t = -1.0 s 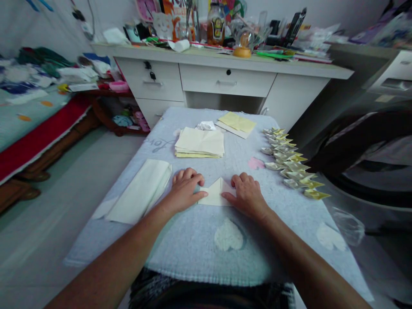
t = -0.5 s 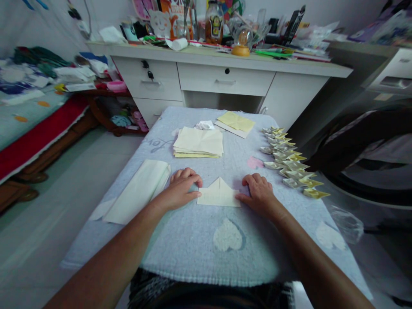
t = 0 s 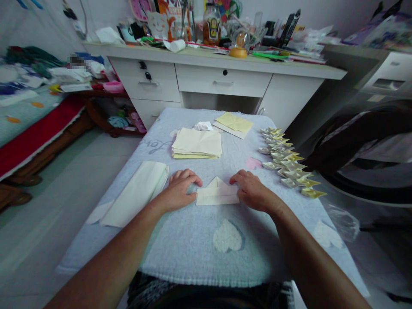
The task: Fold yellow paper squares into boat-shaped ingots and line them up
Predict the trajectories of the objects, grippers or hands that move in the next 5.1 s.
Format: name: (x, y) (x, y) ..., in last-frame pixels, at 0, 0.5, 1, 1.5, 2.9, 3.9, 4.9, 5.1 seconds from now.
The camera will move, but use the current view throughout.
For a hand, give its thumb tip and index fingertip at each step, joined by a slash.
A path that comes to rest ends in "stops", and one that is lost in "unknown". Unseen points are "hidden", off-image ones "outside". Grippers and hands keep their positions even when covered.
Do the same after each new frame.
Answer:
pale yellow folded paper: (218, 193) (217, 194) (216, 176) (221, 177) (216, 183) stops
left hand: (193, 194)/(200, 187) (209, 196)/(212, 175) (212, 185)/(210, 171) (215, 190)/(208, 167) (204, 186)/(204, 189) (202, 186)/(198, 190) (206, 188)/(204, 187) (205, 188)/(203, 187)
right hand: (242, 190)/(232, 185) (224, 194)/(228, 188) (227, 176)/(229, 173) (225, 183)/(227, 183) (230, 186)/(231, 188) (231, 185)/(235, 188) (210, 187)/(220, 185) (210, 187)/(220, 183)

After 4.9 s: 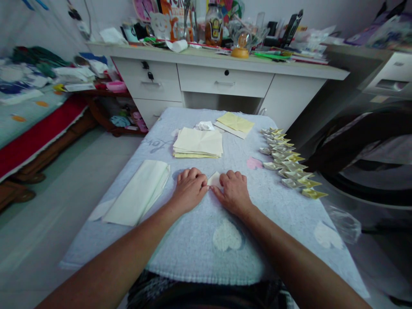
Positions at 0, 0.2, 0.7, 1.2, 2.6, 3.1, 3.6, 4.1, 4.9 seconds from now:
pale yellow folded paper: (215, 181) (215, 181) (216, 183) (217, 183) (215, 176) (218, 179) (220, 183) (225, 186) (218, 196)
left hand: (207, 187)/(205, 187) (206, 187)/(204, 186) (200, 187)/(200, 187) (196, 187)/(200, 187) (210, 185)/(204, 164) (218, 197)/(216, 167) (218, 199)/(217, 167) (224, 200)/(216, 167) (216, 181)/(220, 184)
right hand: (211, 187)/(221, 185) (211, 187)/(221, 183) (227, 186)/(232, 174) (238, 186)/(240, 170) (223, 181)/(221, 184) (219, 185)/(220, 180) (218, 186)/(217, 182) (221, 188)/(222, 188) (216, 192)/(211, 185)

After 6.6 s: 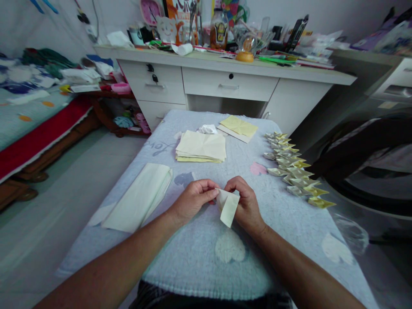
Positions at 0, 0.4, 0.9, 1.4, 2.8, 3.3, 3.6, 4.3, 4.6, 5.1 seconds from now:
pale yellow folded paper: (227, 205) (226, 203) (218, 202) (222, 199) (221, 185) (217, 184) (218, 186) (216, 190) (216, 190) (213, 190)
left hand: (220, 192)/(220, 193) (219, 191)/(218, 194) (215, 187)/(213, 183) (215, 194)/(218, 180) (218, 195)/(218, 187) (216, 196)/(206, 168) (207, 187)/(208, 187) (208, 189)/(206, 191) (211, 190)/(212, 188) (212, 185)/(210, 187)
right hand: (222, 195)/(226, 197) (227, 194)/(223, 197) (229, 197)/(225, 196) (228, 192)/(229, 192) (234, 188)/(235, 180) (227, 191)/(225, 195) (226, 192)/(226, 196) (224, 192)/(225, 196) (221, 193)/(224, 198) (223, 193)/(226, 195)

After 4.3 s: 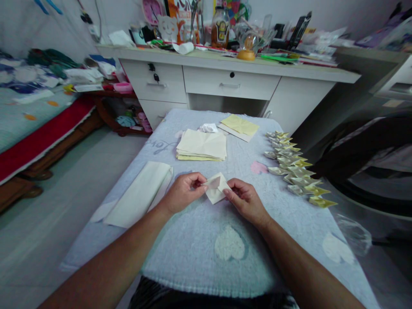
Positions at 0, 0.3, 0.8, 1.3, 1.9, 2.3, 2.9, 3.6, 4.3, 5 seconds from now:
pale yellow folded paper: (216, 188) (216, 188) (213, 188) (216, 192) (214, 197) (214, 198) (214, 198) (212, 198) (214, 200) (216, 196)
left hand: (208, 187)/(206, 189) (211, 188)/(212, 186) (212, 183)/(210, 186) (216, 189)/(213, 191) (218, 186)/(216, 190) (219, 187)/(216, 191) (219, 190)/(214, 191) (216, 190)/(212, 191) (215, 188)/(215, 193) (221, 195)/(219, 179)
right hand: (224, 191)/(225, 194) (221, 191)/(224, 196) (223, 191)/(226, 193) (222, 191)/(224, 181) (217, 198)/(224, 185) (218, 196)/(220, 195) (220, 194)/(222, 197) (220, 196)/(220, 198) (220, 198)/(219, 199) (221, 191)/(224, 193)

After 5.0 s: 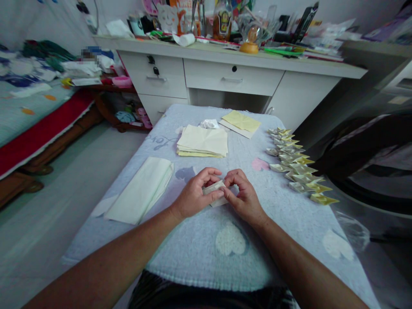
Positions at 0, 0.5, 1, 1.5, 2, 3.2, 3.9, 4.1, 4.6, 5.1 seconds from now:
left hand: (222, 192)/(221, 176) (219, 191)/(219, 186) (221, 196)/(218, 189) (222, 194)/(222, 194) (223, 192)/(222, 193) (214, 183)/(209, 170) (214, 185)/(215, 186) (212, 183)/(212, 184) (212, 182)/(212, 182) (214, 182)/(209, 169)
right hand: (223, 188)/(226, 189) (226, 184)/(222, 187) (227, 188)/(228, 184) (224, 189)/(228, 189) (225, 187)/(227, 188) (226, 185)/(228, 184) (225, 189)/(222, 187) (226, 188)/(224, 189) (224, 186)/(227, 181) (223, 186)/(226, 190)

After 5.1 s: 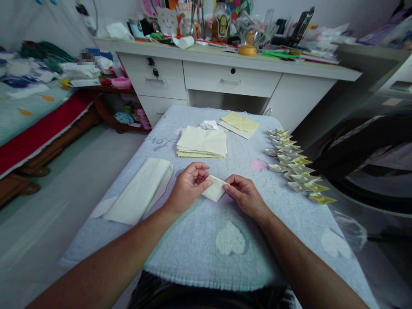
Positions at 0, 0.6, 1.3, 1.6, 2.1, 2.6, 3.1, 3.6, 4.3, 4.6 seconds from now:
pale yellow folded paper: (214, 189) (215, 192) (220, 194) (220, 198) (220, 190) stops
left hand: (214, 182)/(209, 170) (213, 181)/(209, 182) (213, 190)/(212, 189) (218, 192)/(214, 194) (216, 190)/(215, 173) (217, 196)/(221, 186) (217, 198)/(224, 186) (217, 198)/(225, 185) (218, 204)/(223, 184) (217, 203)/(222, 188)
right hand: (223, 186)/(225, 190) (225, 183)/(226, 190) (224, 185)/(226, 189) (222, 186)/(225, 192) (227, 181)/(230, 187) (228, 183)/(228, 182) (223, 191)/(229, 181) (225, 181)/(231, 177) (231, 198)/(232, 184) (229, 200)/(231, 191)

